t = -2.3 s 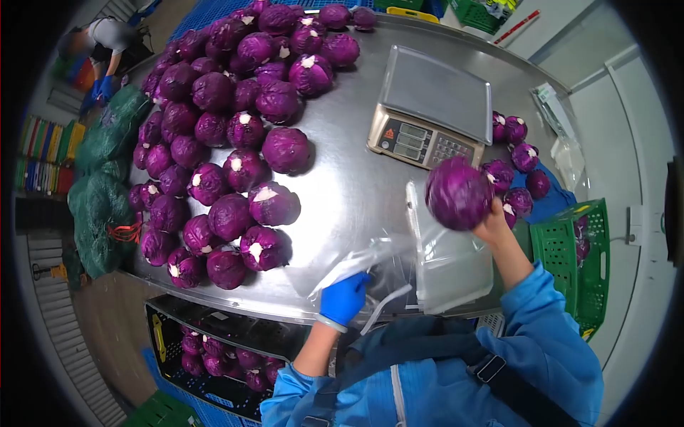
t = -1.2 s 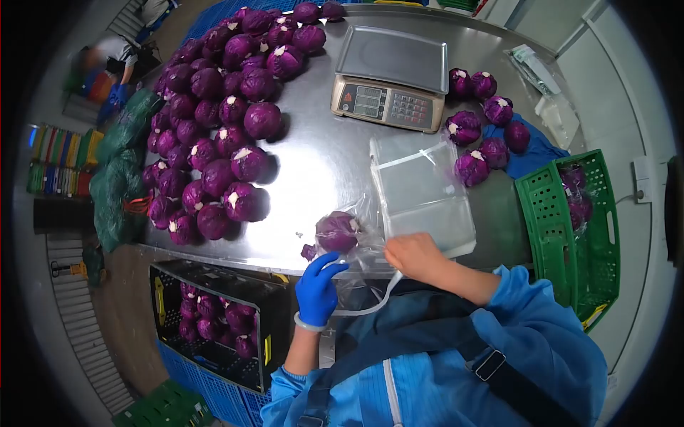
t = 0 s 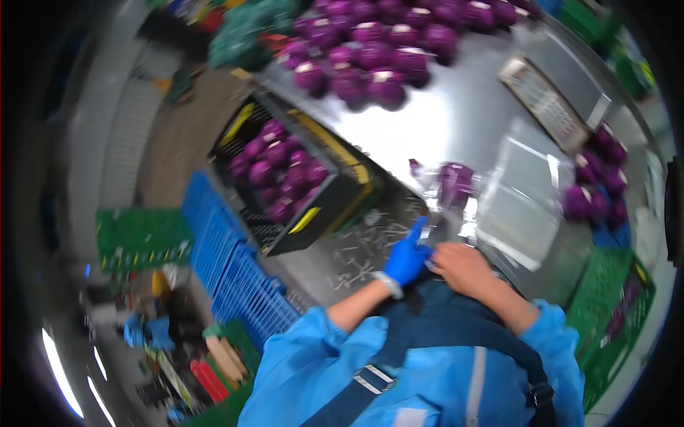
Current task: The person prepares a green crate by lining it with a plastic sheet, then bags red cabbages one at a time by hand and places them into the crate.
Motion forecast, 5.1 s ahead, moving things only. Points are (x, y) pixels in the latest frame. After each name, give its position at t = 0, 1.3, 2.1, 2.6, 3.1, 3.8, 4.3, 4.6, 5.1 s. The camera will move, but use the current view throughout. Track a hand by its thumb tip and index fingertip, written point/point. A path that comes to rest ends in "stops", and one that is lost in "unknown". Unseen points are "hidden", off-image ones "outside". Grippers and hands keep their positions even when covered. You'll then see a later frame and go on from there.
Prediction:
red cabbage: (455, 184) (449, 194) (600, 270) (601, 357) (598, 351) stops
clear plastic bag: (453, 194) (438, 192) (599, 265) (600, 354) stops
red cabbage: (439, 41) (439, 41) (439, 41) (439, 41) (439, 41) (436, 41) (466, 118) (473, 175) (463, 141)
clear plastic bag: hidden hidden hidden (536, 229) (537, 214) (454, 119) (459, 127) (468, 136) (472, 149)
left hand: (422, 246)/(417, 213) (414, 185)/(420, 186) (580, 246)/(584, 229) (522, 227)/(524, 223) (522, 210)/(530, 209) (458, 147)/(465, 138) (443, 144)/(455, 134) (452, 163)/(477, 143) (449, 158)/(486, 143)
right hand: (436, 274)/(440, 265) (455, 207)/(447, 170) (606, 283)/(602, 268) (599, 369)/(599, 356) (580, 270)/(583, 257) (441, 50)/(439, 22) (485, 95)/(470, 97) (481, 157)/(485, 159) (497, 167)/(501, 169)

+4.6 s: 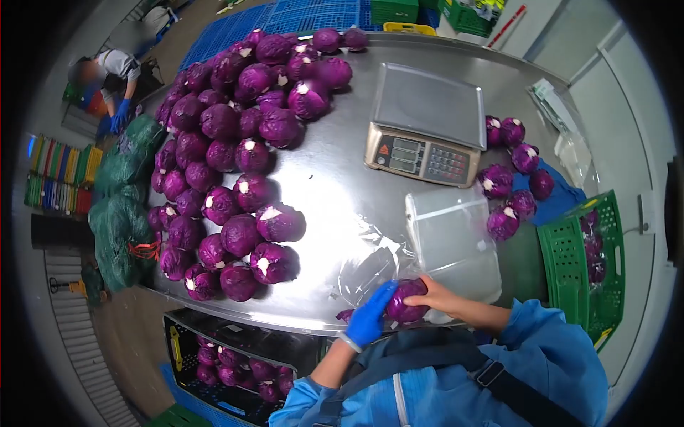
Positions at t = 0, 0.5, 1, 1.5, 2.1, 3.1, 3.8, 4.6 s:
red cabbage: (406, 300) (384, 288) (397, 319) (408, 332) (406, 326) (399, 311) (591, 292) (605, 287)
clear plastic bag: (383, 280) (403, 308) (417, 353) (418, 359) (417, 350) (396, 313) (592, 290) (605, 287)
left hand: (384, 314)/(395, 285) (385, 332)/(409, 304) (391, 382)/(373, 368) (402, 386)/(380, 371) (399, 382)/(407, 368) (376, 313)/(375, 294) (535, 314)/(531, 294) (458, 287)/(459, 282)
right hand: (408, 301)/(407, 281) (426, 291)/(430, 288) (460, 348)/(466, 344) (438, 404)/(437, 398) (450, 352)/(436, 348) (406, 322)/(395, 290) (602, 284)/(589, 274) (552, 299)/(552, 291)

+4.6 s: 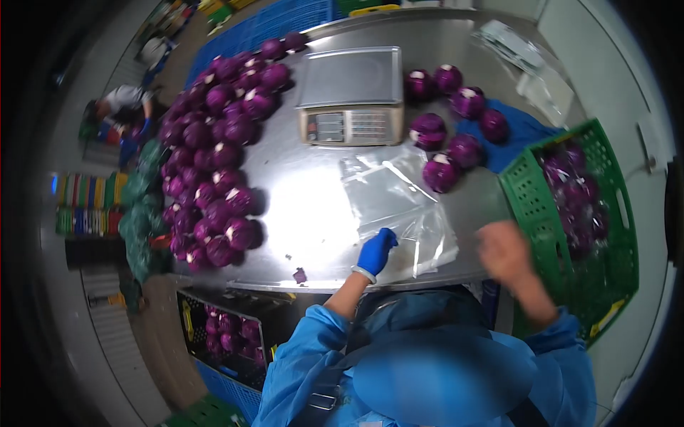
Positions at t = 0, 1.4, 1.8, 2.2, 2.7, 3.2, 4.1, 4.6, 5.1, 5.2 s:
red cabbage: (242, 201) (311, 256) (309, 254) (299, 263) (330, 278) (330, 280) (344, 274) (330, 277) (344, 254) (367, 237)
clear plastic bag: (411, 235) (276, 230) (290, 248) (297, 280) (335, 301) (343, 307) (336, 279) (318, 286) (338, 251) (361, 237)
left hand: (391, 242)/(393, 237) (295, 255)/(296, 231) (316, 282)/(320, 250) (284, 299)/(271, 287) (331, 339)/(312, 320) (335, 348)/(323, 330) (311, 284)/(328, 285) (310, 277)/(306, 265) (327, 258)/(328, 247) (351, 256)/(345, 241)
right hand: (490, 250)/(489, 240) (309, 258)/(319, 236) (334, 264)/(340, 242) (352, 288)/(363, 288) (343, 353)/(340, 345) (441, 330)/(439, 323) (368, 250)/(375, 252) (349, 293)/(325, 273) (370, 229)/(358, 240) (387, 227)/(382, 224)

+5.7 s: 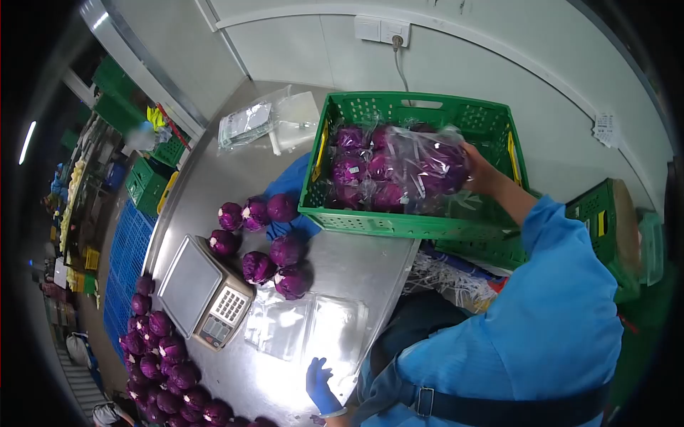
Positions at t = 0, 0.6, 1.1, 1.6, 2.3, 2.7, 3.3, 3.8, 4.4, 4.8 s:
red cabbage: (440, 168) (414, 205) (414, 205) (414, 205) (414, 205) hidden hidden hidden hidden hidden
clear plastic bag: (430, 168) (414, 205) (414, 205) (414, 205) (414, 205) hidden hidden hidden hidden hidden
red cabbage: (286, 250) (286, 250) (286, 250) (284, 247) (311, 380) (285, 378) (277, 384) (275, 387) (282, 391) (299, 382)
red cabbage: (281, 208) (281, 208) (281, 208) (281, 208) (281, 208) (281, 208) (267, 301) (293, 391) (300, 411) (328, 394)
clear plastic bag: hidden (328, 329) (312, 374) (287, 397) (308, 357) (295, 374) (283, 378) (272, 393) (292, 409) (322, 394)
left hand: (320, 370)/(316, 359) (341, 348)/(334, 345) (314, 397)/(311, 388) (287, 409)/(282, 406) (313, 385)/(293, 375) (308, 407)/(276, 388) (302, 394)/(269, 376) (304, 410)/(272, 399) outside (355, 416)/(336, 419)
right hand: (455, 150)/(433, 159) (430, 194)/(428, 175) (341, 377)/(326, 378) (265, 269)/(270, 241) (308, 386)/(293, 368) (274, 320)/(268, 313) (269, 291)/(256, 294) (301, 408)/(277, 383) (326, 390)/(335, 383) (355, 376)/(359, 367)

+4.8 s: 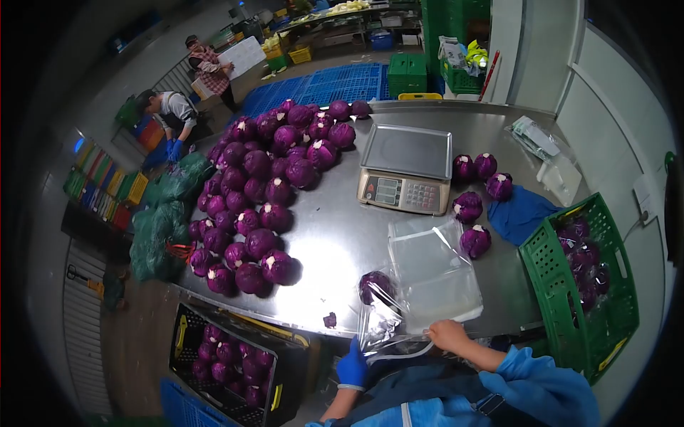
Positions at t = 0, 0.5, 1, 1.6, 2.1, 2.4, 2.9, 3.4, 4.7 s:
red cabbage: (375, 288) (373, 288) (374, 288) (373, 287) (405, 313) (399, 309) (396, 311) (409, 313) (388, 300)
red cabbage: (383, 320) (384, 318) (382, 319) (381, 317) (415, 345) (411, 338) (406, 342) (404, 328) (374, 328)
clear plastic bag: (385, 315) (382, 311) (384, 314) (380, 310) (414, 336) (404, 328) (401, 330) (398, 321) (382, 317)
left hand: (367, 355)/(353, 338) (369, 353)/(366, 342) (370, 358)/(358, 340) (372, 354)/(377, 342) (346, 337)/(351, 339) (395, 356)/(402, 334) (410, 377)/(409, 355) (361, 343)/(364, 337) (356, 333)/(356, 326)
right hand: (427, 335)/(433, 335) (380, 373)/(379, 365) (413, 372)/(415, 364) (414, 337)/(410, 335) (434, 318)/(439, 330) (447, 319)/(442, 330) (448, 334)/(444, 334) (442, 298)/(433, 303) (388, 342)/(365, 324)

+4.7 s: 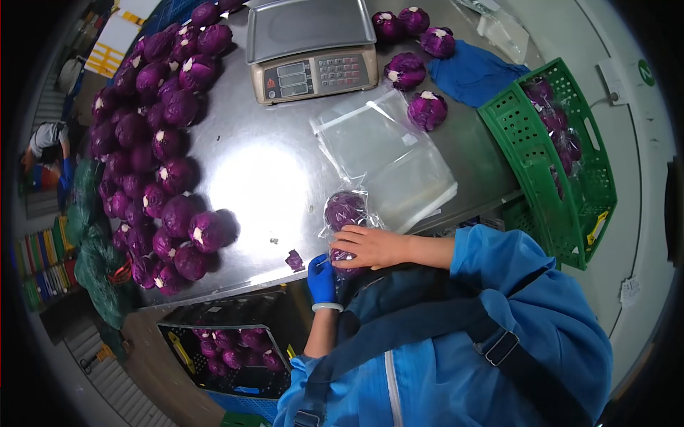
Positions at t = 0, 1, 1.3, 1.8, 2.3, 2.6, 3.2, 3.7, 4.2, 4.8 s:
red cabbage: (346, 210) hidden hidden (595, 177) (581, 188) (581, 188) hidden hidden hidden hidden
red cabbage: (347, 256) (342, 190) (472, 131) (613, 160) (592, 167) (600, 158) hidden hidden hidden hidden
clear plastic bag: (346, 230) (312, 194) (406, 129) (596, 169) (583, 177) stops
red cabbage: (426, 110) (426, 110) (426, 110) (426, 110) (426, 110) (426, 110) (444, 98) (384, 161) (393, 211) (333, 162)
clear plastic bag: hidden hidden hidden hidden (417, 179) (429, 175) (357, 176) (339, 212) (365, 190) (360, 179)
left hand: (329, 265)/(325, 257) (337, 215)/(302, 189) (446, 171)/(429, 138) (448, 178)/(448, 163) (409, 198)/(407, 191) (403, 185)/(408, 182) (313, 213)/(317, 200) (303, 237)/(300, 225) (353, 233)/(346, 198) (340, 225)/(325, 167)
right hand: (372, 268)/(337, 263) (368, 216)/(345, 161) (477, 166)/(447, 108) (612, 170)/(607, 159) (593, 158)/(599, 153) (458, 202)/(451, 188) (454, 92)/(442, 85) (389, 146)/(375, 142) (420, 191)/(370, 186) (405, 88)/(394, 57)

